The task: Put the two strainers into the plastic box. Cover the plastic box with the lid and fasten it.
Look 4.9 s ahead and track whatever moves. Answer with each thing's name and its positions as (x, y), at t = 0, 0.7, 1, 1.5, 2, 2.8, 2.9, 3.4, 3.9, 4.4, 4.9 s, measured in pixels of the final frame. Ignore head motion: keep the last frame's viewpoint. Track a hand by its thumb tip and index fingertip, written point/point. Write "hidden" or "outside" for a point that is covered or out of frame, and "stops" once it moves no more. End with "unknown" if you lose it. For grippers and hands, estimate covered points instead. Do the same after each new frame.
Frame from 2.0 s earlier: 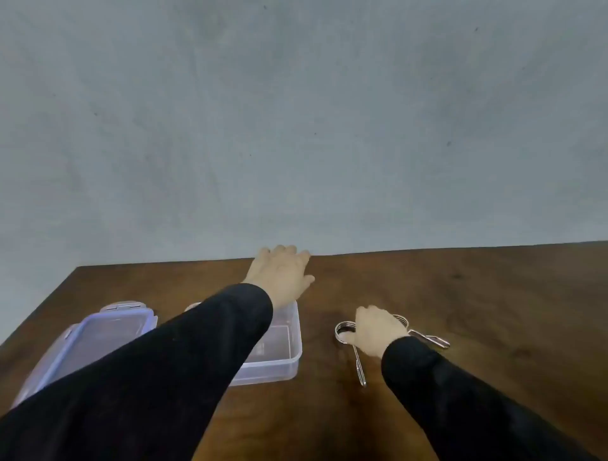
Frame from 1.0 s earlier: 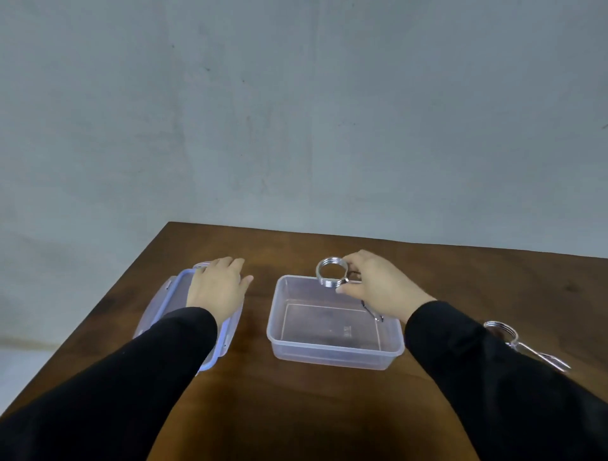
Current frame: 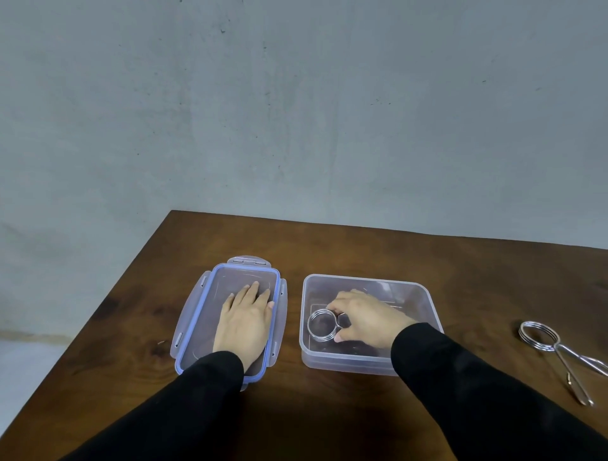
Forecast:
metal spring-coil strainer with two handles: (560, 350) (560, 350) (548, 344) (529, 338) (390, 276) (335, 321) stops
clear plastic lid with blue rim: (231, 320) (231, 320) (231, 320) (231, 320) (231, 320) (231, 320) (231, 320) (231, 320) (231, 320) (231, 320) (245, 329)
left hand: (268, 300)/(267, 287) (270, 300)/(268, 287) (273, 301)/(269, 288) (277, 302)/(272, 289) (277, 302)/(274, 290) (277, 303)/(274, 290) (277, 303)/(274, 290) (277, 303)/(274, 291) (277, 303)/(274, 290) (278, 299)/(271, 288) (261, 397)/(254, 388)
right hand: (333, 335)/(326, 311) (451, 277)/(457, 270) (519, 344)/(546, 335) (514, 341)/(523, 329) (377, 287)/(373, 258) (327, 335)/(319, 301) (327, 334)/(320, 301) (330, 336)/(326, 305) (329, 338)/(325, 300) (377, 270)/(375, 289) (344, 320)/(344, 333)

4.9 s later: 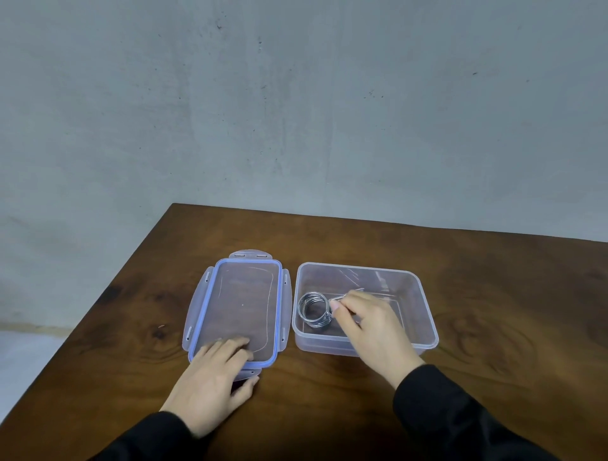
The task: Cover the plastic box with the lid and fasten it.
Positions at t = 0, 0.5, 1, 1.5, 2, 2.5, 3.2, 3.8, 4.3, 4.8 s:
clear plastic lid with blue rim: (239, 311) (229, 298) (238, 206) (363, 231) (364, 300) (363, 305) stops
left hand: (255, 377)/(249, 370) (228, 339)/(228, 334) (146, 166)/(156, 178) (271, 191)/(278, 205) (292, 269)/(283, 289) (296, 274)/(292, 297) (297, 276)/(298, 294) (309, 297)/(291, 271) stops
right hand: (334, 304)/(334, 316) (341, 298)/(337, 315) (382, 269)/(382, 246) (457, 244)/(442, 261) (438, 296)/(429, 307) (435, 301)/(430, 304) (439, 302)/(427, 291) (427, 306)/(417, 293) stops

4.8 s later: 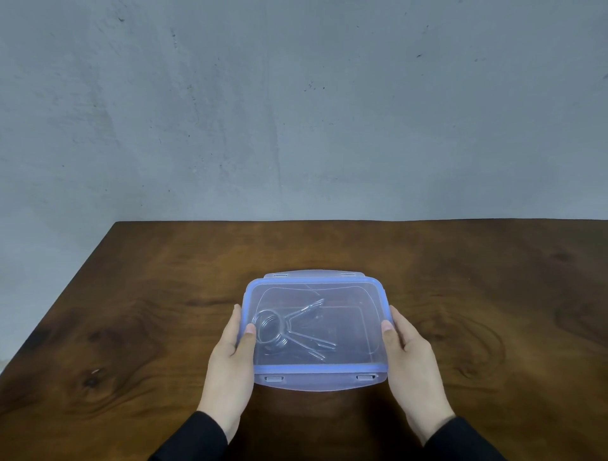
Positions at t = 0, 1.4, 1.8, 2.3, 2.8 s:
left hand: (251, 320)/(238, 297) (236, 307)/(244, 324) (233, 301)/(240, 318) (234, 309)/(227, 296) (249, 314)/(246, 291)
right hand: (385, 319)/(378, 300) (394, 302)/(388, 302) (389, 299)/(384, 298) (389, 305)/(388, 294) (382, 310)/(370, 299)

